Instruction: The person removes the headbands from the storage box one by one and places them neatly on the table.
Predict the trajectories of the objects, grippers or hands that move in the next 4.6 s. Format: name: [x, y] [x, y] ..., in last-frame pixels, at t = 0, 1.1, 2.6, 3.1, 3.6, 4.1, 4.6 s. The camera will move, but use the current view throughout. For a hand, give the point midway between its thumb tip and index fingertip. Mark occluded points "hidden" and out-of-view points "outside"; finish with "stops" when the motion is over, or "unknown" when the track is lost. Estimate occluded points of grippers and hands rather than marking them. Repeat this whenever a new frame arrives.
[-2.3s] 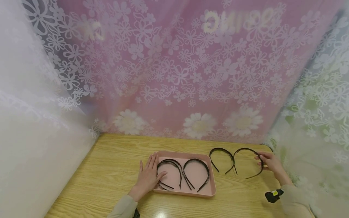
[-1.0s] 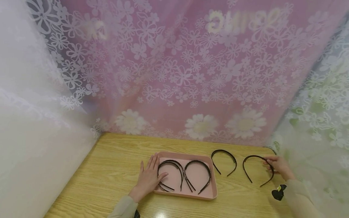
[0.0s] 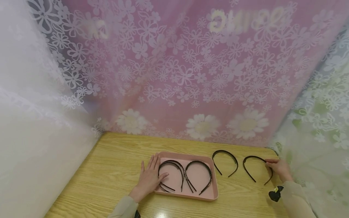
right hand: [269, 161] [267, 152] [227, 148] [215, 150] [207, 155] [203, 160] [203, 163]

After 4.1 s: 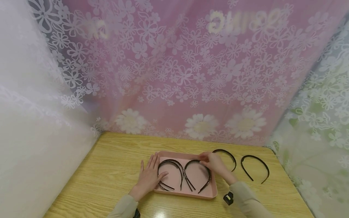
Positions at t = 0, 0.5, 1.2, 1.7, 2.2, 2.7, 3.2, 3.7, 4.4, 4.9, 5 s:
black toothed headband: [197, 176] [197, 176] [198, 177] [199, 177] [199, 177] [198, 176] [200, 173] [204, 170] [214, 168] [224, 171] [228, 172]
right hand: [202, 159] [202, 162] [203, 161] [204, 161] [205, 160] [205, 161] [208, 156] [213, 152] [223, 152] [234, 155] [237, 156]

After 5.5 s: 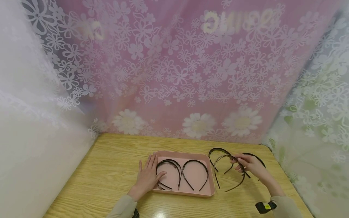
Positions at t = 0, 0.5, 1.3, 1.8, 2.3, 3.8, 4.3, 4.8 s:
black toothed headband: [230, 173] [232, 179] [232, 191] [232, 193] stops
right hand: [238, 157] [239, 163] [237, 174] [236, 175] [236, 175] [233, 166] [227, 159] [217, 156]

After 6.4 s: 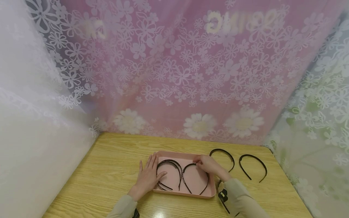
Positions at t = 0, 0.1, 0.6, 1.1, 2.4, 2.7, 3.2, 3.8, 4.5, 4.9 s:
black toothed headband: [196, 178] [196, 179] [196, 178] [196, 177] [201, 171] [204, 170] [208, 170] [217, 171] [228, 174] [234, 177]
right hand: [199, 163] [199, 163] [199, 161] [202, 160] [208, 154] [210, 152] [215, 152] [224, 153] [234, 156] [239, 159]

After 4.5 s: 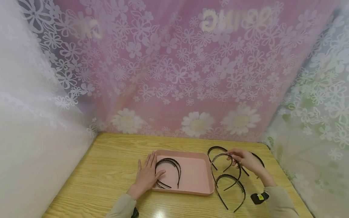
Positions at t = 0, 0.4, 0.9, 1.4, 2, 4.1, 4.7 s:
black toothed headband: [226, 171] [232, 174] [243, 178] [252, 182] [262, 190] [264, 198] [264, 198]
right hand: [232, 153] [237, 156] [247, 159] [256, 164] [265, 170] [264, 179] [257, 167]

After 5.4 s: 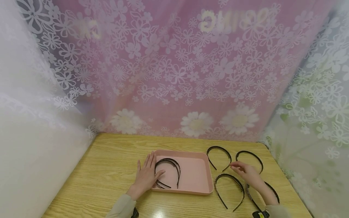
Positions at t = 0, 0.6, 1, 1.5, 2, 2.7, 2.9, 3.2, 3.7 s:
right hand: [233, 166] [221, 165] [212, 165] [206, 169] stops

